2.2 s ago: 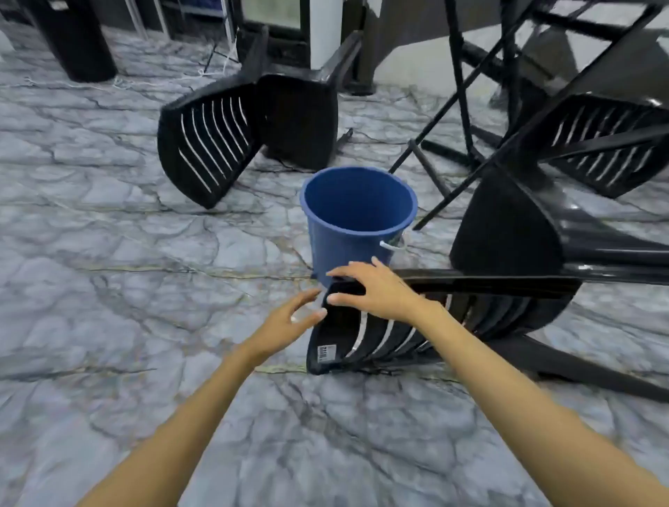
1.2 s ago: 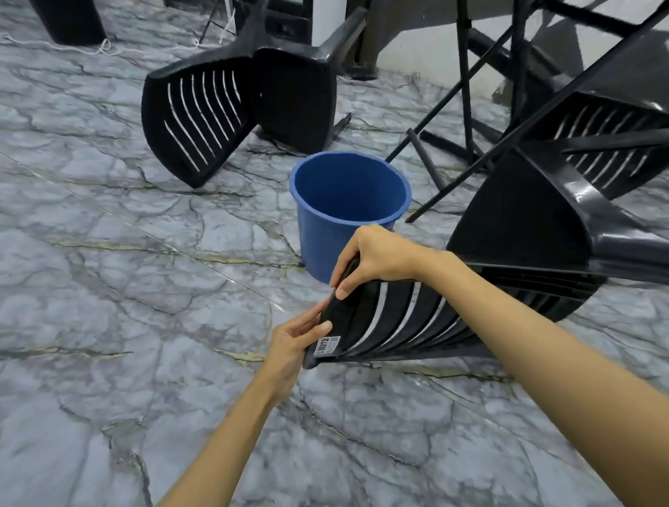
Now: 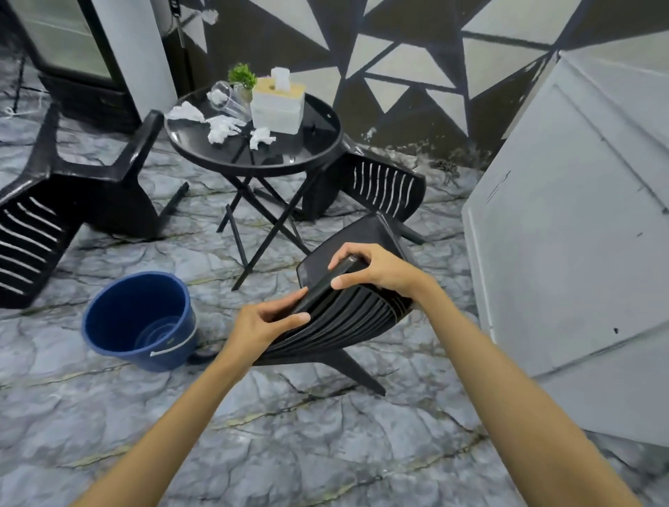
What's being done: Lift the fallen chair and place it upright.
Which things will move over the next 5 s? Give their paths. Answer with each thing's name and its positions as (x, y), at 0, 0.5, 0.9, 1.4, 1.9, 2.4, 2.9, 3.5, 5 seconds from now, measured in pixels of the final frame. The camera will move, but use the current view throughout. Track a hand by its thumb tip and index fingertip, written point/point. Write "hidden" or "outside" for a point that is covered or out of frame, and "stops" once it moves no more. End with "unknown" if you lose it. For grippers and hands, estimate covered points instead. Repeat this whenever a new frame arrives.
black plastic chair: (345, 303) (445, 280) (506, 274) (508, 275) (523, 278) (504, 282) (458, 272) (429, 263) (419, 273)
left hand: (311, 320)/(310, 292) (457, 274)/(444, 247) (444, 285)/(440, 264) (490, 269)/(463, 258) (496, 268)/(468, 257) (427, 293)/(410, 281) (329, 310)/(350, 293) (393, 273)/(351, 272) (349, 287)/(308, 283)
right hand: (332, 284)/(332, 272) (458, 251)/(447, 240) (561, 233)/(555, 220) (592, 233)/(602, 222) (604, 250)/(613, 239) (559, 262)/(542, 253) (472, 218)/(451, 219) (464, 205)/(444, 205) (461, 226)/(440, 225)

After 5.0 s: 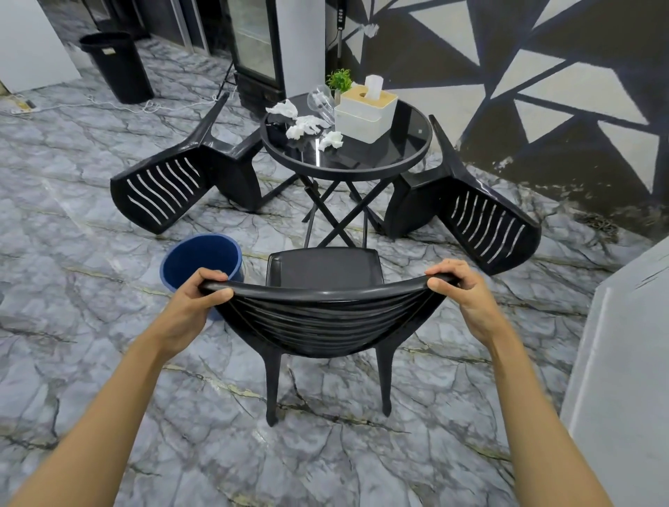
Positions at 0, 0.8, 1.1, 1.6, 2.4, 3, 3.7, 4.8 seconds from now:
black plastic chair: (326, 316) (329, 320) (339, 329) stops
left hand: (230, 296)/(226, 278) (303, 280)/(300, 253) (523, 276)/(507, 251) (593, 251)/(573, 240) (605, 167)/(585, 165) (554, 132)/(535, 127) (573, 135)/(559, 142) (588, 193)/(585, 206)
right hand: (432, 284)/(424, 275) (449, 289)/(444, 269) (558, 293)/(556, 279) (624, 265)/(626, 260) (623, 169)/(618, 172) (566, 129)/(553, 130) (567, 133)/(544, 137) (574, 186)/(557, 196)

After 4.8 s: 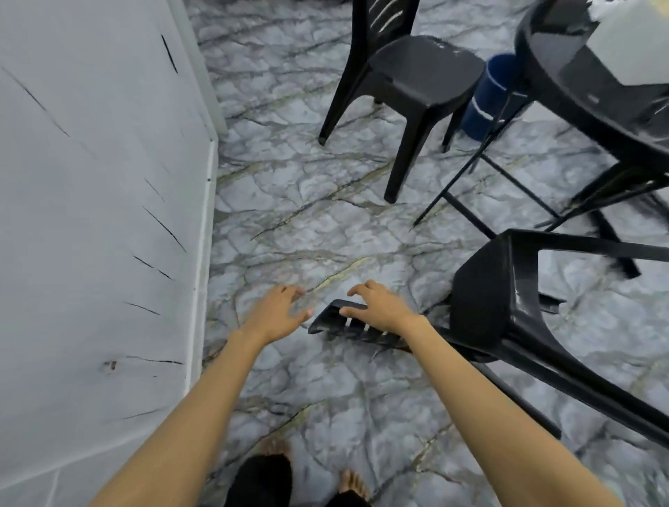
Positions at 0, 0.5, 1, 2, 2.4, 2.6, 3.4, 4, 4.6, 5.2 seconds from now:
black plastic chair: (486, 329) (442, 321) (436, 323) (630, 353) outside outside outside outside outside outside
left hand: (311, 310)/(303, 292) (319, 330)/(318, 316) (316, 333)/(322, 318) (618, 329)/(646, 321) outside outside outside outside outside outside
right hand: (341, 308)/(350, 293) (317, 323)/(317, 312) (317, 318)/(319, 311) outside outside outside unknown

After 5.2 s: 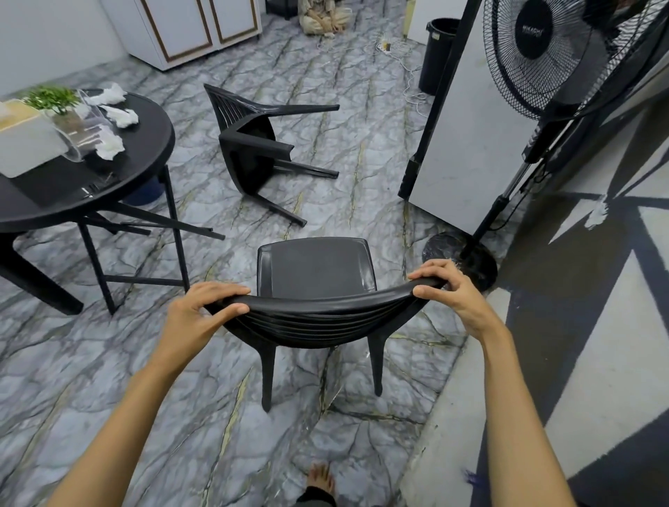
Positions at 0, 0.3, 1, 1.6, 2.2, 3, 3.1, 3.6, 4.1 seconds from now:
black plastic chair: (317, 305) (320, 302) (308, 284) stops
left hand: (252, 306)/(251, 292) (241, 307)/(246, 286) outside outside outside outside outside outside outside
right hand: (413, 292)/(407, 278) (404, 273)/(400, 252) outside outside outside outside outside outside outside

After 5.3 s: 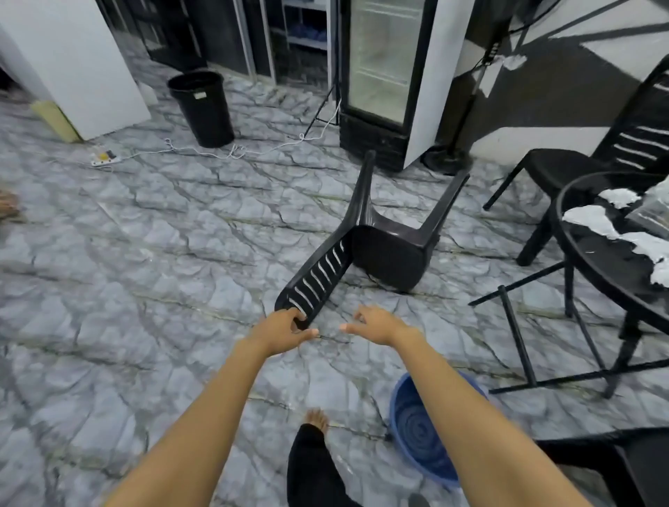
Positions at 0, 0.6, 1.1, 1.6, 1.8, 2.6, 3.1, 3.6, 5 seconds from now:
black plastic chair: (361, 243) (361, 243) (361, 243) (361, 243) (361, 243) (363, 252) (373, 239) (374, 191) (395, 131)
left hand: (318, 331)/(302, 320) (318, 228)/(314, 227) (287, 229)/(297, 229) (279, 274)/(291, 273) (277, 291)/(291, 291) (273, 299)/(283, 298) (280, 270)/(290, 270) (304, 147)/(320, 153) (372, 30)/(383, 38)
right hand: (339, 328)/(357, 320) (328, 235)/(344, 244) (295, 244)/(310, 262) (274, 286)/(286, 300) (278, 295)/(290, 305) (270, 299)/(285, 300) (277, 278)/(291, 280) (295, 165)/(308, 170) (350, 59)/(359, 56)

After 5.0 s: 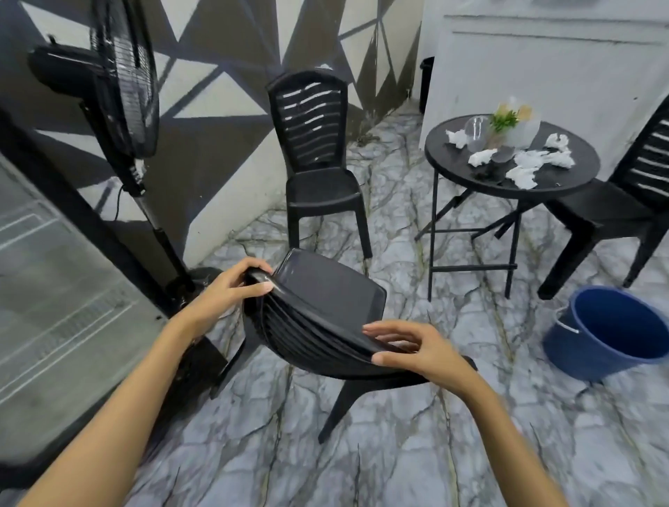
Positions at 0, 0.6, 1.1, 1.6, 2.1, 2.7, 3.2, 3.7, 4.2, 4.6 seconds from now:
black plastic chair: (319, 324) (298, 322) (275, 321) (267, 333) (296, 334) (403, 347) (426, 326) (431, 316) (445, 305) (459, 310)
left hand: (274, 288)/(276, 275) (198, 279)/(197, 262) (148, 275)/(154, 257) (112, 320)/(134, 306) (147, 307)/(163, 292) (324, 278)/(323, 268) (361, 231)/(363, 223) (377, 212)/(380, 208) (391, 224)/(392, 214) (417, 240)/(422, 227)
right hand: (372, 355)/(363, 330) (363, 345)/(362, 329) (296, 320)/(313, 310) (287, 312)/(304, 303) (311, 340)/(328, 327) (477, 377)/(491, 374) (528, 319)/(536, 319) (542, 298)/(547, 296) (592, 252)/(592, 258) (630, 280)/(627, 282)

